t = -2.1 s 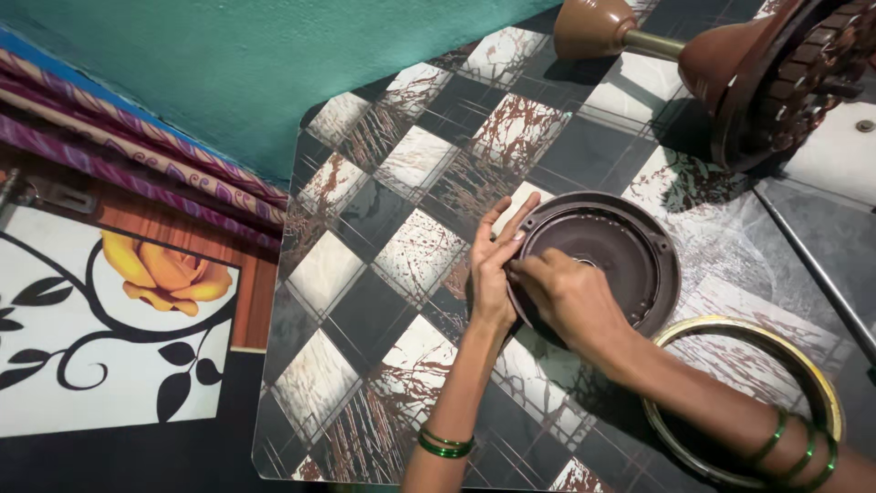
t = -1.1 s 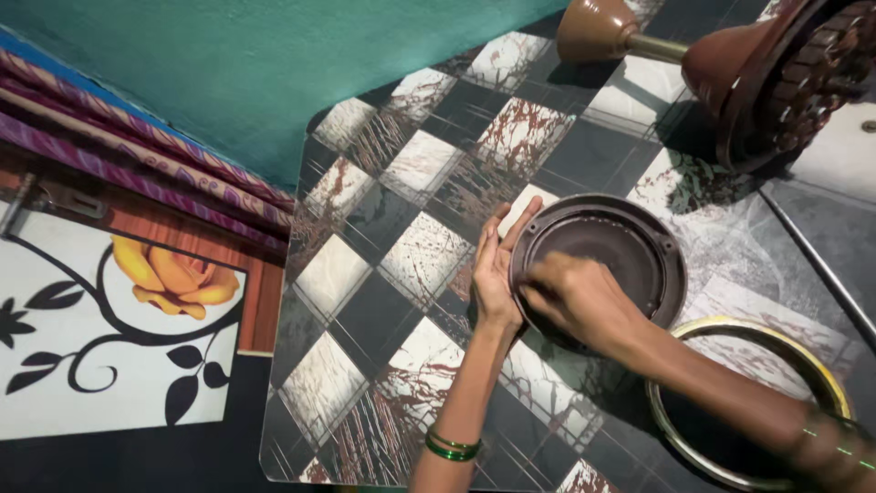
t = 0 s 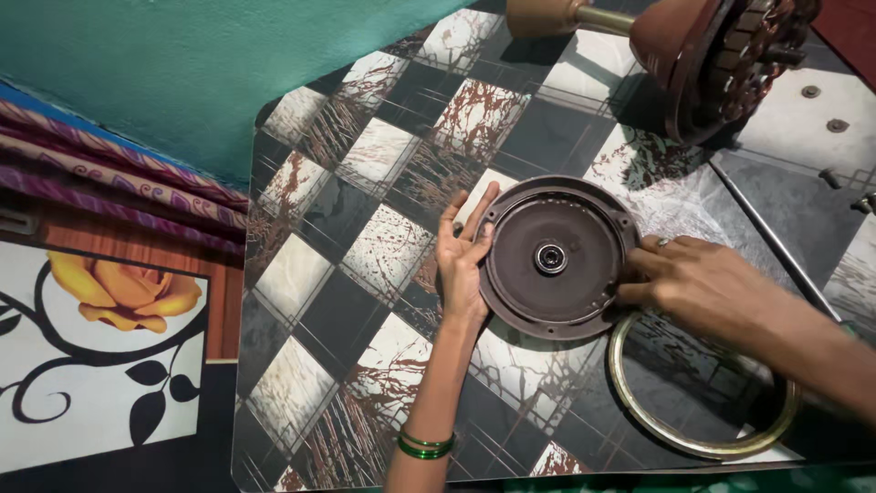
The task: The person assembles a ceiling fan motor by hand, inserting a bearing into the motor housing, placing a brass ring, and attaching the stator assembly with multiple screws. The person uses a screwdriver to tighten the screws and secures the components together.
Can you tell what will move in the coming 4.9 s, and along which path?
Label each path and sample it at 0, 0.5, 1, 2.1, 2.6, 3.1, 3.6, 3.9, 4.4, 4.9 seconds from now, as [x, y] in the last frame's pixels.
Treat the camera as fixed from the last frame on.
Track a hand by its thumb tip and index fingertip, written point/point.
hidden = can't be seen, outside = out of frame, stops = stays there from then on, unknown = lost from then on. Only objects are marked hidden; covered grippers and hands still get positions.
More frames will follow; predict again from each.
round dark brown motor cover: [558, 257] [561, 255] [563, 258] [573, 248] [573, 248] [530, 290] [424, 373] [420, 363] stops
brass ring: [704, 377] [704, 377] [704, 377] [704, 377] [704, 377] [704, 377] [704, 377] [704, 377] [616, 367] [582, 322]
small dark cleaning rag: [617, 286] [637, 265] [689, 220] [781, 264] stops
green-handled screwdriver: [808, 290] [808, 290] [808, 290] [808, 290] [808, 290] [808, 290] [808, 290] [808, 290] [808, 290] [815, 231]
left hand: [492, 227]/[466, 190] [495, 229]/[469, 190] [494, 232]/[469, 195] [581, 303]/[578, 272] [544, 252]/[488, 215] [480, 301]/[436, 259] [376, 372]/[334, 330] [499, 354]/[486, 329] [553, 326]/[539, 327] [577, 247]/[550, 200]
right hand: [660, 297]/[607, 296] [679, 265]/[637, 261] [724, 230]/[686, 225] [821, 343]/[836, 318] [768, 209]/[762, 179] [600, 267]/[587, 233] [498, 359]/[484, 330] [764, 340]/[756, 283] [673, 348]/[687, 334] [780, 293]/[752, 243]

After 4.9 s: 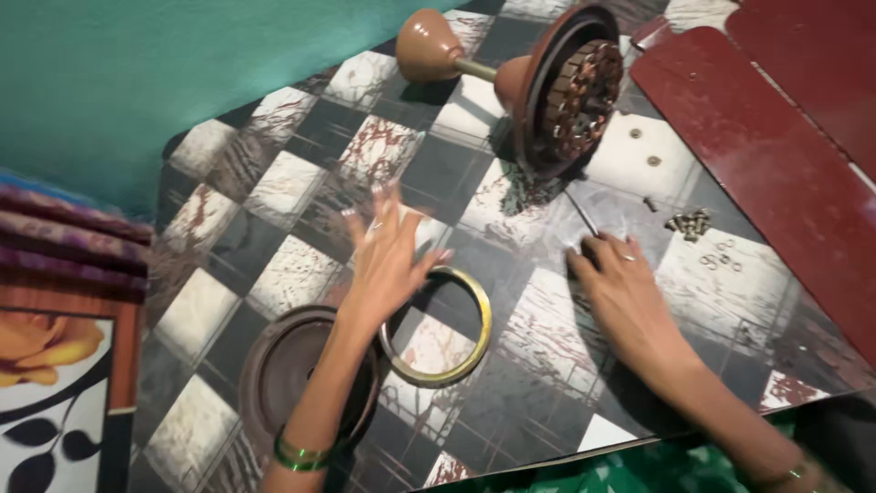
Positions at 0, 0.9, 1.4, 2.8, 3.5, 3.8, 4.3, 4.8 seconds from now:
fan stator assembly with downrod: [558, 93] [543, 108] [541, 207] [499, 223] [496, 237] stops
small dark cleaning rag: [592, 260] [592, 260] [592, 260] hidden [531, 232] [518, 234] [561, 240] [529, 238]
green-handled screwdriver: [593, 230] [681, 276] stops
left hand: [446, 254]/[424, 215] [501, 153]/[496, 130] [467, 242]/[467, 217] [471, 287]/[452, 234] [474, 307]/[427, 272] [468, 311]/[430, 275] [464, 310]/[420, 274] [467, 310]/[431, 267]
right hand: [594, 284]/[570, 245] [597, 56]/[582, 52] [614, 170]/[597, 162] [648, 277]/[638, 254] [556, 249]/[546, 221] [536, 246]/[526, 222] [571, 237]/[560, 228] [536, 246]/[540, 233]

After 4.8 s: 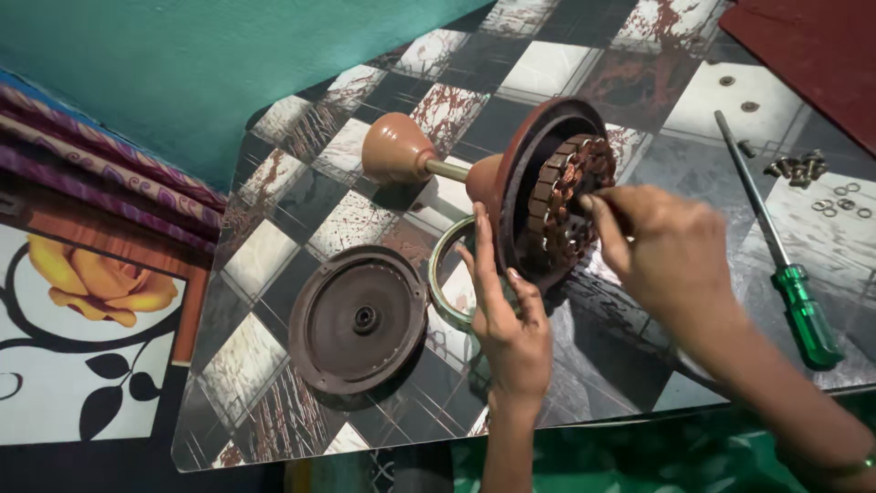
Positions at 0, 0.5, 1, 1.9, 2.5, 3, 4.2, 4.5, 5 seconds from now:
small dark cleaning rag: [586, 200] [586, 204] [625, 188] [597, 204] [590, 189] [590, 198] [585, 215] [634, 207] [610, 220]
left hand: [510, 274]/[470, 220] [511, 277]/[475, 219] [507, 272]/[474, 216] [513, 268]/[477, 213] [509, 274]/[473, 218] [509, 275]/[473, 216] [496, 283]/[457, 237] [493, 285]/[451, 241] [494, 280]/[453, 234]
right hand: [594, 210]/[600, 196] [593, 224]/[593, 196] [630, 207]/[631, 209] [592, 223]/[617, 214] [588, 208]/[592, 196] [589, 207]/[600, 191] [614, 235]/[601, 214] [643, 230]/[632, 208] [617, 240]/[619, 215]

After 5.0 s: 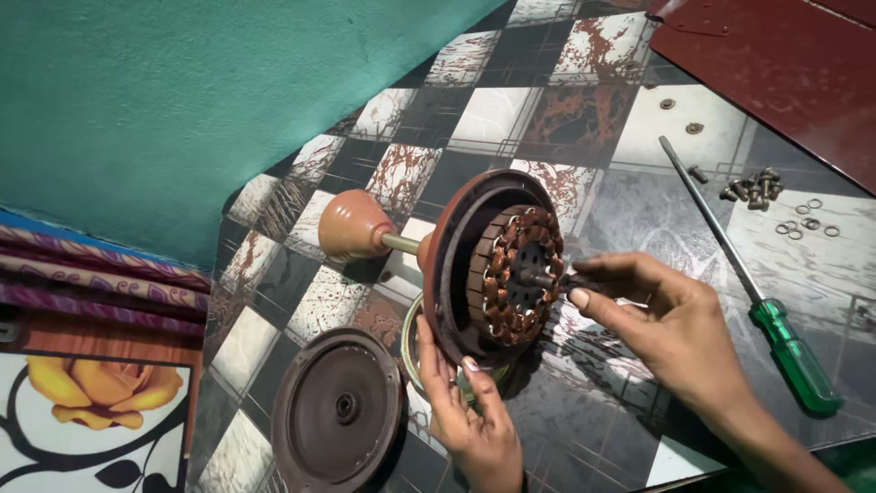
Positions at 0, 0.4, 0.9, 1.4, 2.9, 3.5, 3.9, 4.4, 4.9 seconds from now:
small dark cleaning rag: [575, 285] [579, 293] [577, 286] [590, 283] [538, 277] [566, 263] [540, 262] [530, 280] [542, 265]
right hand: [586, 304]/[586, 273] [572, 302]/[579, 283] [571, 296]/[569, 282] [603, 295]/[599, 275] [557, 312]/[544, 298] [591, 273]/[579, 255] [568, 286]/[550, 261] [541, 302]/[535, 276] [582, 293]/[570, 260]

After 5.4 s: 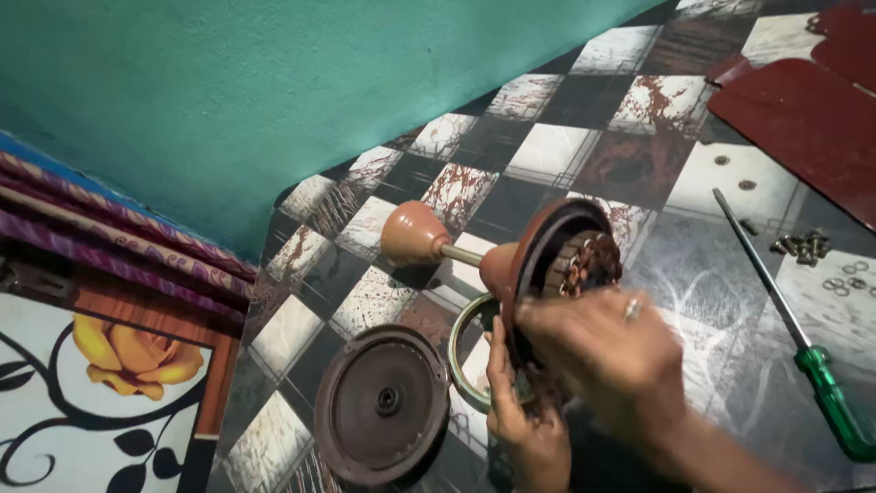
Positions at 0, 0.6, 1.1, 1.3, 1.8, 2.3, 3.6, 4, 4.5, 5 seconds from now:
fan stator assembly with downrod: [550, 277] [565, 280] [574, 301] [570, 301] [566, 309] [553, 295] [562, 285] [564, 286] [563, 281] [561, 288]
small dark cleaning rag: [599, 256] [593, 225] [605, 236] [576, 272] [592, 221] [612, 215] [611, 356] [537, 349] [539, 331] [592, 368]
left hand: [530, 367]/[491, 324] [547, 367]/[516, 330] [561, 390]/[528, 362] [557, 389]/[523, 359] [549, 387]/[505, 353] [538, 374]/[488, 344] [529, 371]/[504, 330] [527, 376]/[507, 333] [523, 376]/[502, 333] [533, 372]/[498, 334]
right hand: [539, 333]/[539, 313] [620, 251]/[612, 221] [645, 250]/[620, 239] [603, 283]/[587, 275] [595, 230]/[598, 216] [613, 221]/[613, 209] [627, 356]/[625, 342] [550, 374]/[544, 341] [552, 360]/[543, 322] [615, 392]/[599, 367]

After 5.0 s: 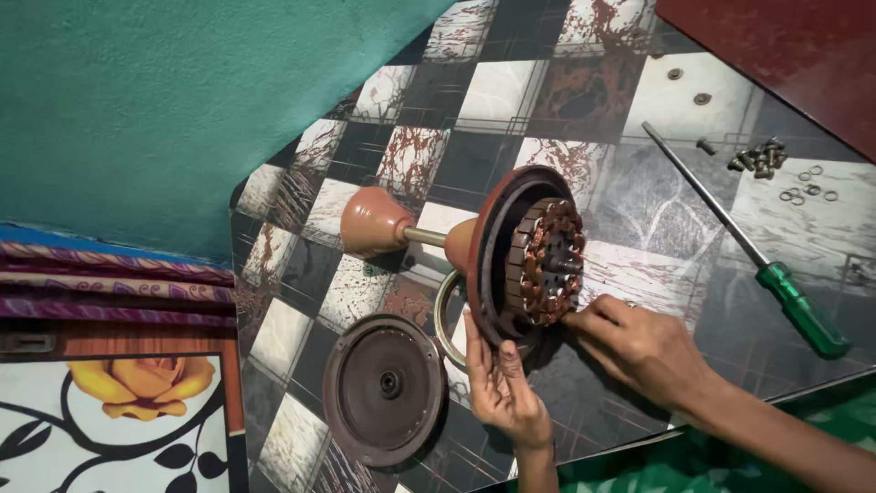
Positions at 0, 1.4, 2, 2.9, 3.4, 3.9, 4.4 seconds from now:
fan stator assembly with downrod: [519, 256] [524, 274] [514, 277] [518, 284] [521, 284] [534, 262] [536, 256]
small dark cleaning rag: [565, 322] [544, 182] [503, 223] [522, 223] [560, 216] [543, 188] [579, 180]
left hand: [505, 348]/[467, 316] [501, 353]/[481, 310] [466, 286]/[448, 238] [468, 279]/[474, 236] [473, 278]/[477, 233] [455, 324]/[438, 260] [485, 259]/[493, 214]
right hand: [591, 340]/[572, 320] [549, 181]/[548, 172] [507, 214]/[499, 203] [556, 228]/[526, 218] [570, 224]/[563, 217] [564, 192]/[549, 188] [602, 189]/[580, 180]

